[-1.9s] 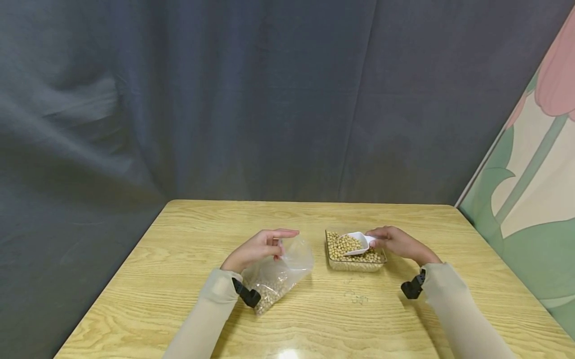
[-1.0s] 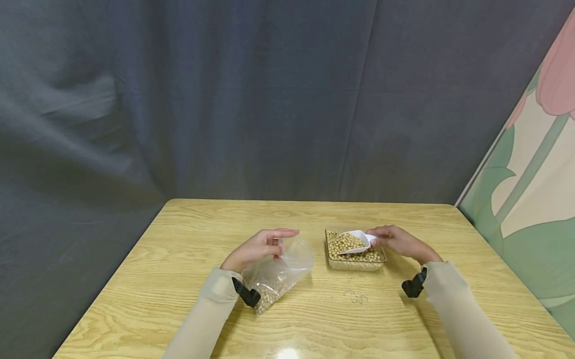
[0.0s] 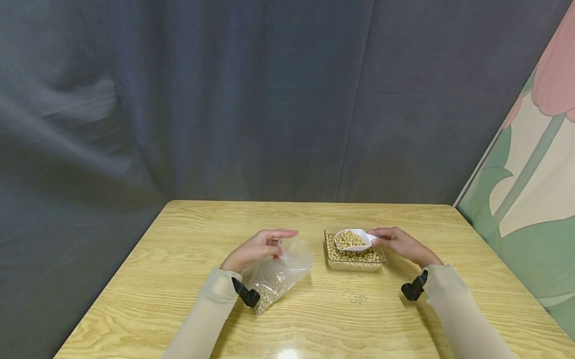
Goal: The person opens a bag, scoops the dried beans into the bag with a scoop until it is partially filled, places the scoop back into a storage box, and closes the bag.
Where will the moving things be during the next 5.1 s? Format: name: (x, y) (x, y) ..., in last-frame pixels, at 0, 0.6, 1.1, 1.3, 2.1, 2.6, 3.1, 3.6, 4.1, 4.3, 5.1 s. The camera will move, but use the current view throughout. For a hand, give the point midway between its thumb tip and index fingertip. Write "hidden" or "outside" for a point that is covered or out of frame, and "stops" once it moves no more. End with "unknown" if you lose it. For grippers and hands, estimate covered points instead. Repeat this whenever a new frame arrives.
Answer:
white plastic scoop: (354, 238) (355, 236) (352, 234) (349, 233) (331, 234) (321, 237) (316, 238) stops

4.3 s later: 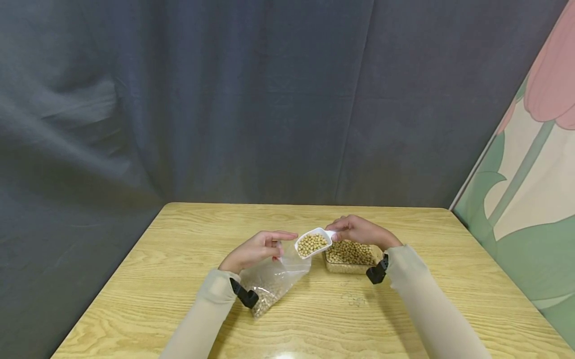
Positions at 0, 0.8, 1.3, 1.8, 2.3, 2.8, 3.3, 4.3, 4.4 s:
white plastic scoop: (314, 242) (313, 242) (314, 242) (313, 242) (313, 241) (312, 240) (313, 236) (345, 229) (348, 230)
right hand: (333, 236) (332, 236) (332, 236) (331, 235) (330, 234) (330, 231) (330, 227) (364, 223) (367, 224)

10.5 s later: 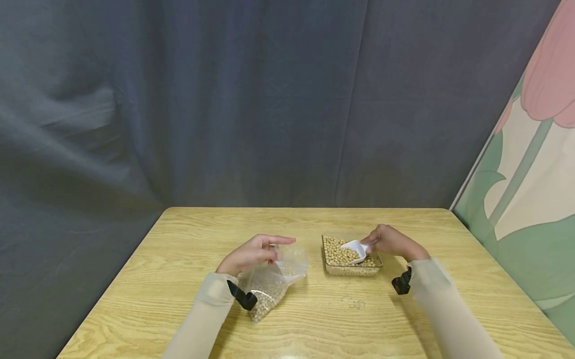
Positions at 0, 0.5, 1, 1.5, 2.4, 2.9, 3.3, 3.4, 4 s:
right hand: (371, 251) (365, 250) (363, 250) (365, 246) (366, 245) (367, 243) (368, 242) (370, 241) (372, 238)

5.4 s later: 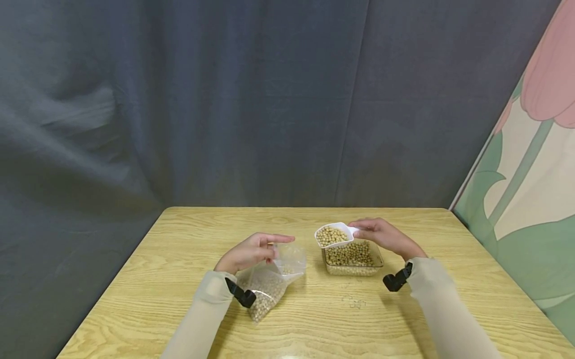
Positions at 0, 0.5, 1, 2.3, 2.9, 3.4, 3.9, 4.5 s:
white plastic scoop: (335, 235) (326, 237) (317, 240) (311, 246) stops
right hand: (357, 231) (347, 232) (337, 235) (331, 238) (330, 238) (329, 238) stops

